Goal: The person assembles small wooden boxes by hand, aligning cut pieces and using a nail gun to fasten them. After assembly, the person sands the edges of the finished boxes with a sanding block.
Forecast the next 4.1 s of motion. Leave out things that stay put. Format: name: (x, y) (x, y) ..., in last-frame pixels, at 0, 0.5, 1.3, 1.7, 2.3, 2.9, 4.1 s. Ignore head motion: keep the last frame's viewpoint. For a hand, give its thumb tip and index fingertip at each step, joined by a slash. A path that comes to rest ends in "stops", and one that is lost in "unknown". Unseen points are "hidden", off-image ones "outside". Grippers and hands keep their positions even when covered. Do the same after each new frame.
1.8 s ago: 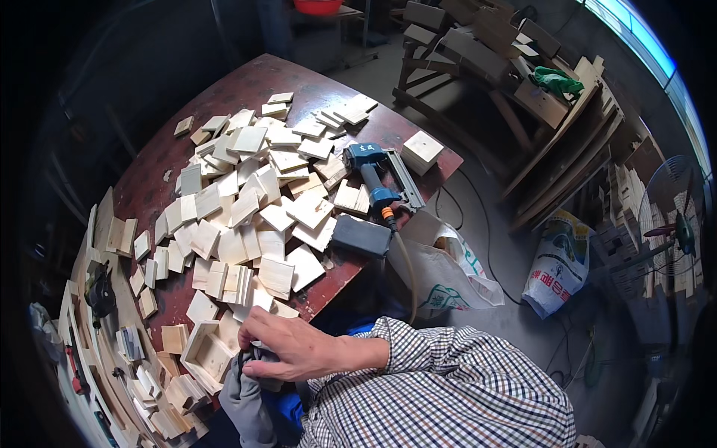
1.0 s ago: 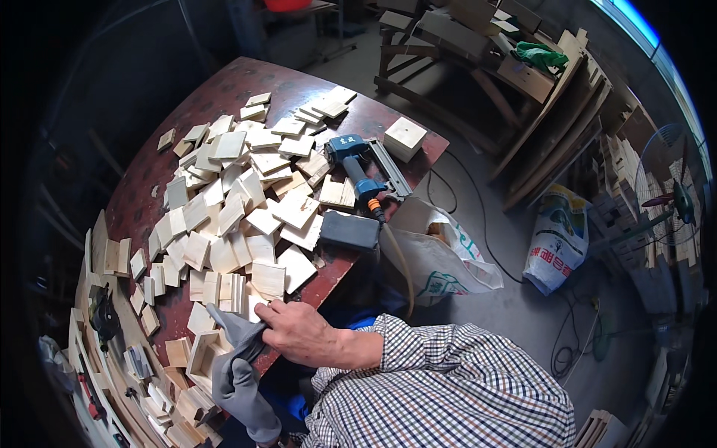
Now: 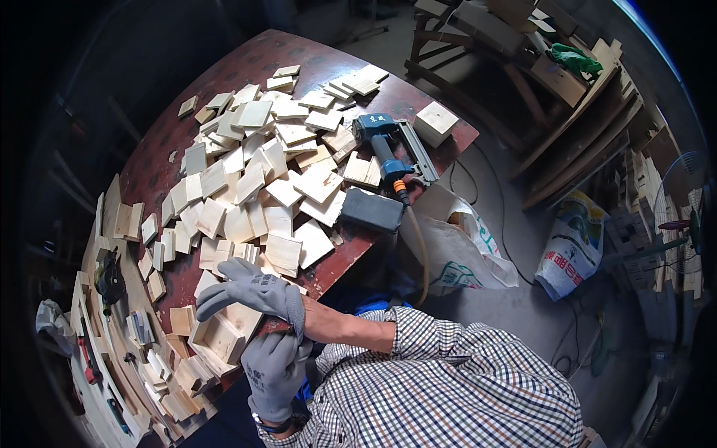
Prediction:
left hand: (307, 347)/(295, 347) (322, 341)/(309, 346) (334, 342)/(324, 340) (331, 342)/(327, 343) (300, 333)/(285, 338) (297, 327)/(289, 334) (281, 351)/(274, 367)
right hand: (252, 304)/(223, 272) (281, 265)/(248, 277) (264, 264)/(238, 327) (258, 247)/(230, 270) (261, 216)/(217, 239) (238, 244)/(222, 223) (248, 324)/(234, 310)

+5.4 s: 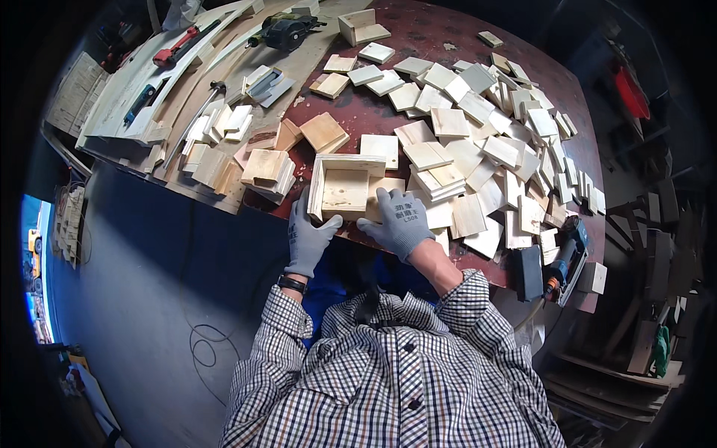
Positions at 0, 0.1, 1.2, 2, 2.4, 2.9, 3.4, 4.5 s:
whitish square wooden board: hidden hidden hidden (445, 167) (451, 155) (430, 167) (432, 174) (432, 174)
left hand: (339, 219)/(308, 189) (341, 219)/(313, 188) (339, 216)/(323, 193) (338, 217)/(320, 192) (336, 218)/(313, 194) stops
right hand: (367, 221)/(381, 199) (361, 220)/(379, 198) (415, 163)/(444, 153) (443, 190)/(471, 164) (442, 178)/(469, 159) (423, 186)/(448, 164) (447, 181)/(467, 154) (418, 223)/(430, 181)

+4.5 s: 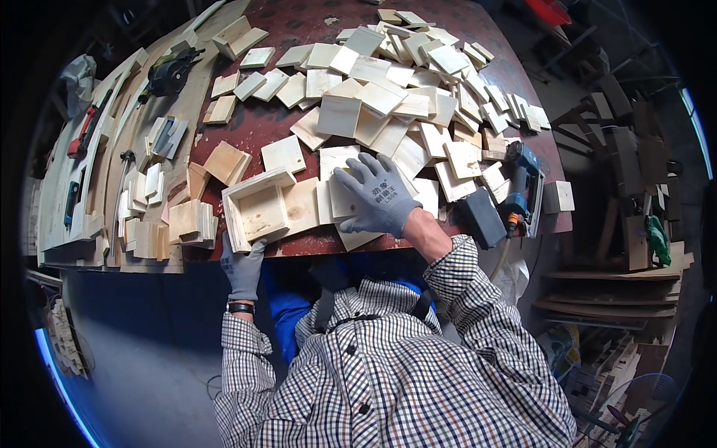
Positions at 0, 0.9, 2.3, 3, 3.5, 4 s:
stack of square wooden boards: (342, 199) (344, 189) (258, 213) stops
pale square wooden board: (356, 237) (356, 237) (356, 237) (356, 237) (345, 226) (266, 224)
right hand: (348, 212)/(342, 167) (351, 216)/(352, 164) (281, 236)/(270, 186) (294, 222)/(274, 190) (374, 241)/(356, 201) (316, 235)/(295, 193)

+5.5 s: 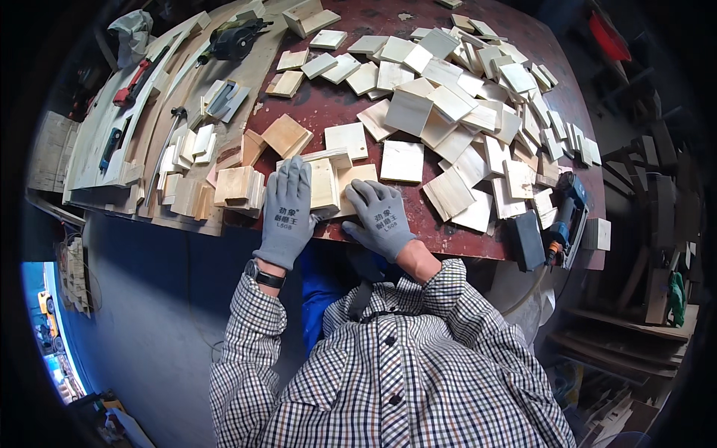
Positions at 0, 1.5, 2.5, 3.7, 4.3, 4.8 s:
pale square wooden board: hidden hidden (241, 184) (351, 247) (453, 177) (454, 179)
square wooden board with a knot: hidden (458, 163) (372, 191) (301, 187) hidden hidden
left hand: (318, 208)/(303, 162) (322, 208)/(297, 163) (238, 212)/(245, 191) (348, 274)/(344, 229) (328, 205)/(299, 161) (325, 206)/(302, 159)
right hand: (349, 227)/(351, 191) (456, 168)/(471, 172) (389, 172)/(389, 155) (359, 267)/(349, 212) (465, 177)/(474, 159) (339, 219)/(343, 185)

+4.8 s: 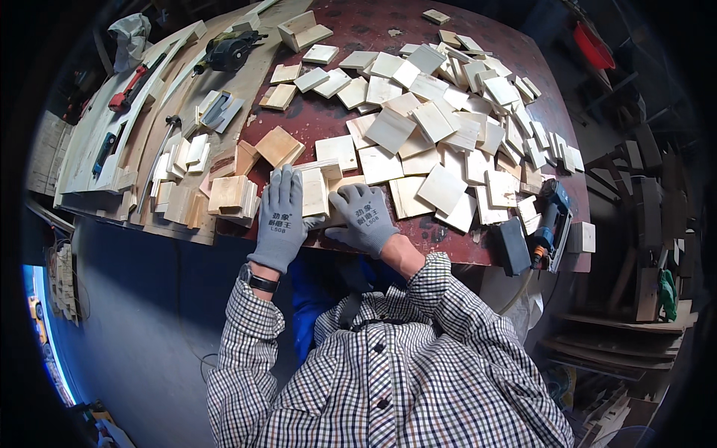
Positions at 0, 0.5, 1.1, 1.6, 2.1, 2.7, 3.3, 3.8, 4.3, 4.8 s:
stack of square wooden boards: (310, 194) (312, 197) (311, 196) (313, 194) (304, 198) (304, 190) (301, 192) (299, 192) (427, 243) (418, 251)
left hand: (316, 217)/(296, 170) (298, 226)/(294, 174) (300, 220)/(293, 175) (302, 223)/(293, 173) (300, 226)/(260, 190) (316, 216)/(287, 203) (313, 217)/(288, 201) (308, 217)/(285, 208) (294, 226)/(264, 209) (269, 238)/(240, 225)
right hand: (330, 229)/(335, 197) (335, 225)/(337, 195) (323, 224)/(335, 184) (324, 224)/(335, 181) (344, 197)/(347, 189) (316, 194)/(342, 201) (310, 184)/(331, 196) (303, 180)/(321, 191) (430, 251)/(433, 246) (419, 274)/(430, 257)

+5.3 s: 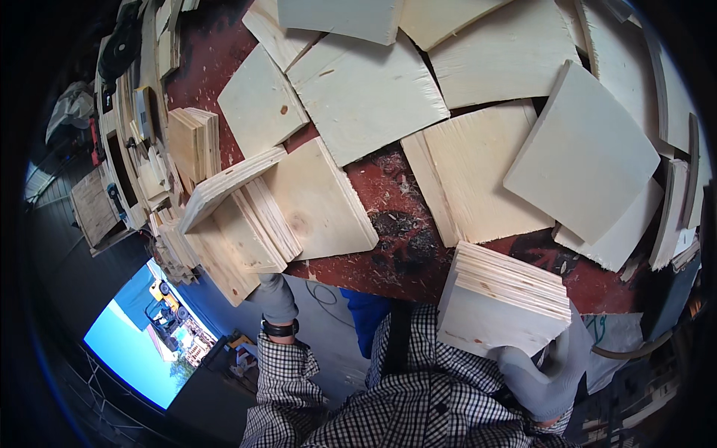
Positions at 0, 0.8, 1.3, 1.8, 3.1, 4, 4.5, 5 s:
stack of square wooden boards: (502, 305) (497, 299) (507, 270) (523, 323) (511, 292) (524, 277) stops
left hand: (269, 261)/(237, 254) (293, 235)/(256, 224) (297, 217)/(261, 201) (302, 214)/(268, 202) (300, 218)/(266, 204) (305, 212)/(259, 195) (313, 206)/(265, 189) (313, 198)/(252, 182)
right hand: (490, 354)/(529, 302) (502, 330)/(529, 282) (528, 281)/(545, 222) (559, 306)/(553, 290) (570, 277)/(609, 237) (316, 216)/(324, 160) (335, 199)/(332, 152) (338, 181)/(330, 138)

